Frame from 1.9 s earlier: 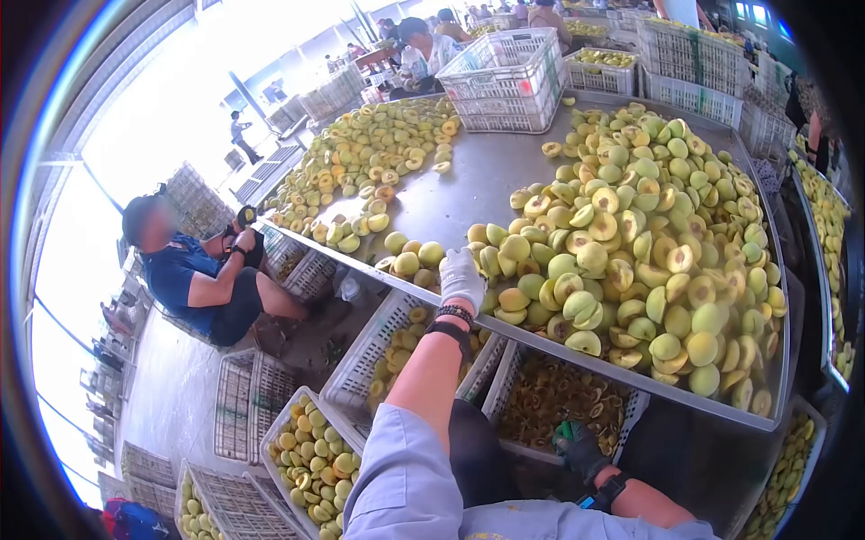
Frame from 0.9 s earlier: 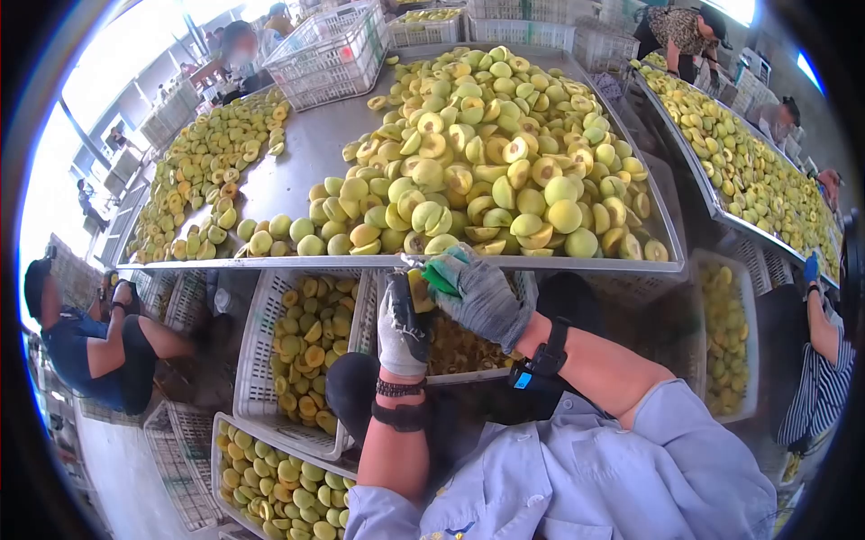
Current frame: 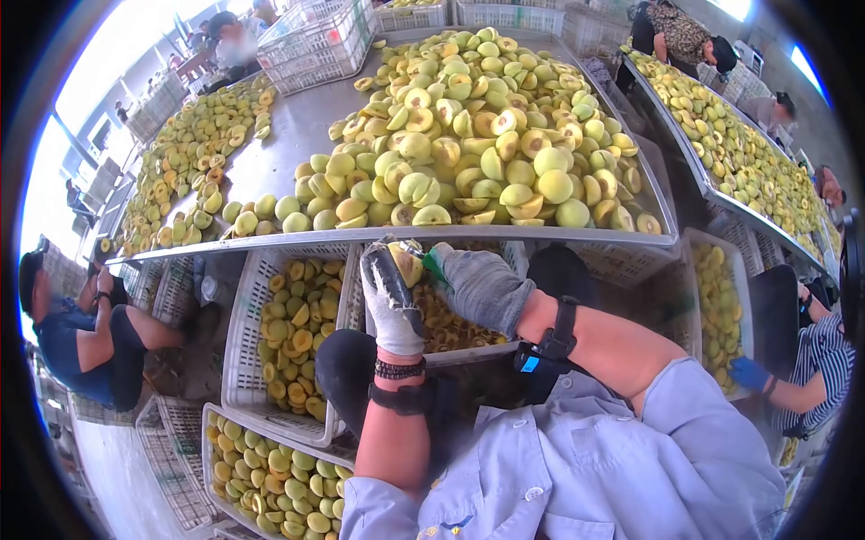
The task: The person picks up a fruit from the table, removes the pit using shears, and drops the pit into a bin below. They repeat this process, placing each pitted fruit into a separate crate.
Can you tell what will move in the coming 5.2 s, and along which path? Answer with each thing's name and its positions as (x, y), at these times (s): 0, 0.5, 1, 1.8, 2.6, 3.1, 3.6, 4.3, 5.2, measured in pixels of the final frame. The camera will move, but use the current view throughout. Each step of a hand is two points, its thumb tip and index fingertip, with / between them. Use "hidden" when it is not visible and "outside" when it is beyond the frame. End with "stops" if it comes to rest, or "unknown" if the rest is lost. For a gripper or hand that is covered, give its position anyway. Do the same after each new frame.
green-handled pitting tool: (430, 263) (434, 281) (434, 281) (437, 281) (431, 294) (421, 296) (432, 305) (450, 319) (434, 288)
yellow-green peach half: (404, 263) (415, 273) (417, 274) (415, 268) (435, 275) (457, 278) hidden hidden hidden
left hand: (384, 261)/(382, 248) (384, 262)/(394, 251) (387, 264)/(399, 254) (381, 253)/(404, 246) (427, 267)/(432, 260) (455, 266)/(447, 270) (407, 268)/(410, 270) (348, 210)/(337, 191) (423, 173)/(412, 159)
right hand: (442, 285)/(443, 257) (449, 296)/(445, 281) (448, 296)/(449, 284) (444, 309)/(436, 299) (424, 308)/(413, 299) (424, 291)/(409, 287) (441, 271)/(422, 264) (466, 324)/(463, 325) (445, 313)/(438, 296)

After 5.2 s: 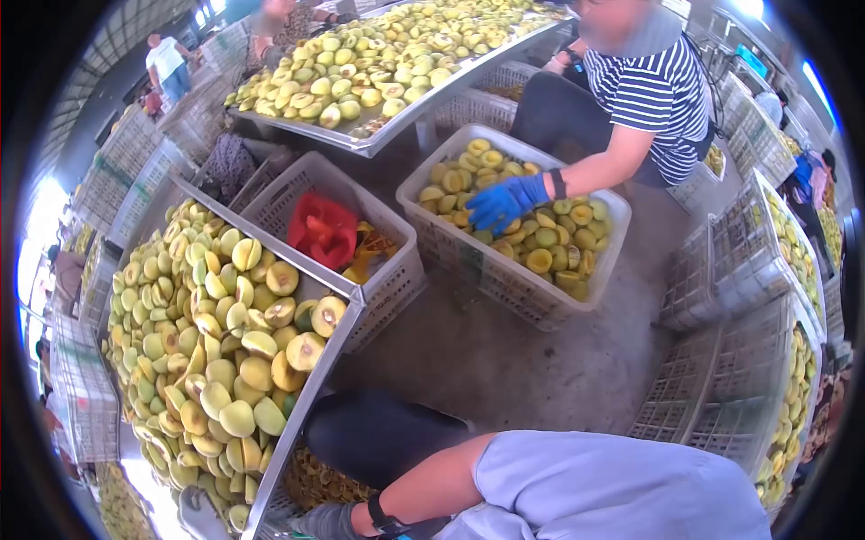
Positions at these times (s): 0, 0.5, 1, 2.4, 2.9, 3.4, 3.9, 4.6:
green-handled pitting tool: (300, 536) (272, 524) (278, 528) (318, 529) outside outside stops
yellow-green peach half: hidden hidden outside (308, 525) (310, 538) (304, 532) (306, 533) (309, 522)
left hand: (201, 498)/(189, 489) outside/(267, 535) outside (292, 532)/(297, 525) (285, 538)/(290, 533) (293, 535)/(291, 529) (294, 533)/(292, 525) (292, 525)/(293, 517)
right hand: outside/(309, 533) (275, 538)/(266, 527) (294, 537)/(282, 526) (331, 536)/(325, 535) outside outside outside outside

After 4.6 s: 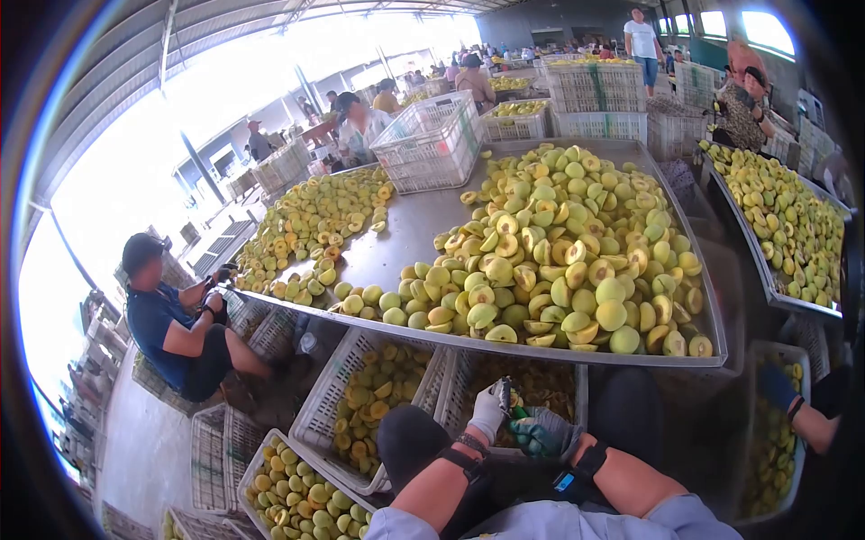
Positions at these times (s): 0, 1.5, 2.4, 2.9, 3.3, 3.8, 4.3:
green-handled pitting tool: (519, 410) (517, 428) (511, 414) (534, 382) (520, 391) (512, 403) (514, 412)
yellow-green peach half: hidden hidden hidden (519, 380) (495, 386) (498, 393) (503, 396)
left hand: (502, 383)/(510, 382) (411, 319)/(397, 305) (482, 282)/(470, 277) (516, 375)/(516, 361) (477, 374)/(494, 372) (485, 387)/(490, 379) (498, 390)/(499, 383)
right hand: (515, 424)/(518, 426) (526, 436)/(526, 433) (518, 423)/(521, 420) (519, 398)/(517, 386) (519, 403)/(525, 395) (522, 413)/(521, 406) (507, 428)/(503, 418)

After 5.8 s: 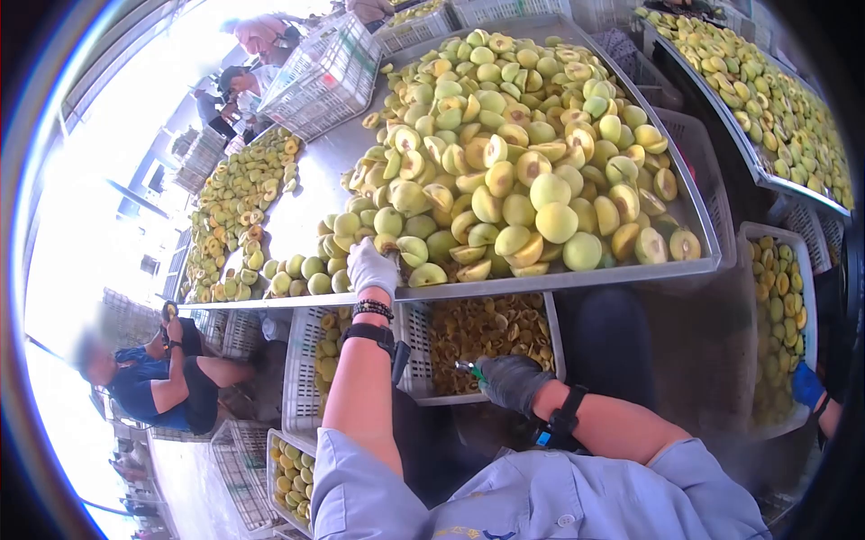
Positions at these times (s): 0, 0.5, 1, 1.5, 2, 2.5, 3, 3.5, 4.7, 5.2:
green-handled pitting tool: (474, 371) (461, 333) (455, 353) (461, 349) (461, 356) (465, 360) (468, 358) (470, 360) (481, 367) (479, 363)
yellow-green peach half: (384, 246) (398, 305) (431, 350) (440, 343) (441, 350) (450, 349) (451, 347) (454, 347) (467, 351) (453, 348)
left hand: (389, 251)/(370, 242) (396, 306)/(393, 291) (406, 344)/(425, 331) (426, 347)/(425, 330) (422, 348)/(426, 334) (434, 339)/(442, 332) (431, 338)/(443, 333) (437, 334)/(446, 328) (457, 341)/(462, 336) (430, 335)/(450, 336)
right hand: (488, 378)/(488, 376) (456, 359)/(459, 339) (455, 373)/(460, 354) (465, 363)/(471, 352) (462, 376)/(466, 359) (476, 374)/(474, 362) (477, 376)/(475, 361) (471, 386)/(466, 377) (477, 389)/(477, 385) (476, 385)/(480, 390)

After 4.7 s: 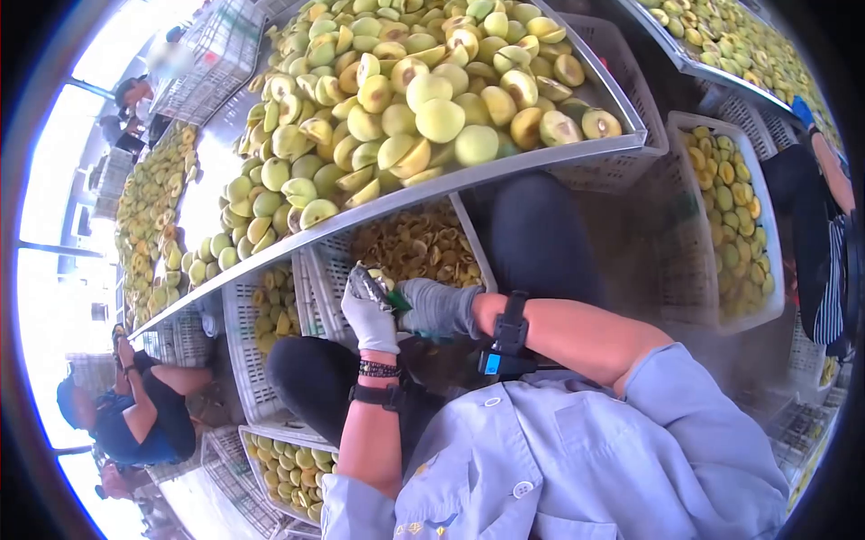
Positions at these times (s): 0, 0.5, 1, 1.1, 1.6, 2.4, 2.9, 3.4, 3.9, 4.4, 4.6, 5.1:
green-handled pitting tool: (395, 297) (387, 291) (411, 305) (406, 309) (397, 312) (360, 280) (368, 288) (376, 294) (373, 281) (376, 291) (376, 288) (391, 293)
yellow-green peach half: (258, 229) (258, 229) (258, 229) (258, 229) (258, 222) (338, 281) (352, 278) (357, 283) (356, 280) (361, 275) (368, 272) (378, 269)
left hand: (365, 275)/(370, 268) (338, 276)/(360, 273) (215, 314)/(208, 310) (198, 306)/(190, 304) (271, 218)/(248, 211) (303, 276)/(322, 264) (332, 276)/(334, 267) (335, 277)/(337, 266) (325, 279)/(337, 265) (339, 272)/(350, 263) (360, 270)/(355, 268) (347, 262)/(373, 258)
right hand: (397, 322)/(397, 317) (389, 317)/(396, 321) (429, 310)/(428, 306) (421, 314)/(421, 309) (407, 317)/(411, 312) (366, 297)/(368, 278) (380, 311)/(381, 290) (388, 307)/(384, 293) (391, 286)/(388, 281) (390, 306)/(380, 293) (382, 291)/(382, 289) (391, 325)/(392, 326)

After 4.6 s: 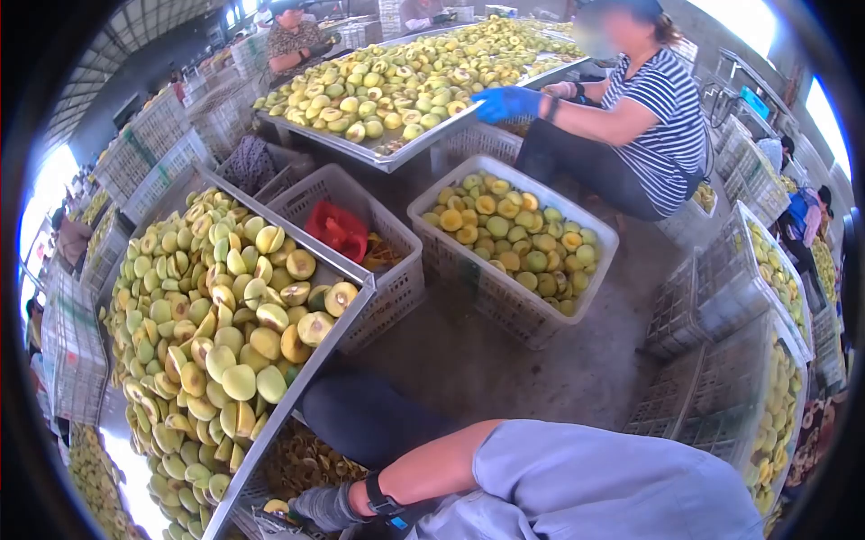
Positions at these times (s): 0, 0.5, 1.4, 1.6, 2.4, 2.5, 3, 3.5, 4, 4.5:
green-handled pitting tool: (293, 514) (299, 514) (329, 515) (327, 519) (251, 500) (261, 502) (280, 526) (286, 524) (285, 522) (296, 525)
yellow-green peach half: hidden hidden hidden hidden (239, 517) (260, 517) (266, 537) (277, 528) (276, 522) (284, 526)
left hand: (269, 511)/(267, 510) (255, 511)/(269, 499) outside (200, 522)/(188, 518) (221, 522)/(221, 504) (242, 520)/(243, 503) (281, 531)/(246, 537) (265, 536)/(259, 524) (264, 534)/(259, 520) (266, 532)/(271, 523)
right hand: (298, 515)/(298, 512) (315, 534)/(319, 534) (340, 516)/(337, 508) (339, 518)/(337, 512) (263, 519)/(253, 510) (274, 522)/(267, 515) (293, 531)/(288, 522) (304, 531)/(296, 521) (302, 521)/(292, 516) (311, 534)/(302, 521)

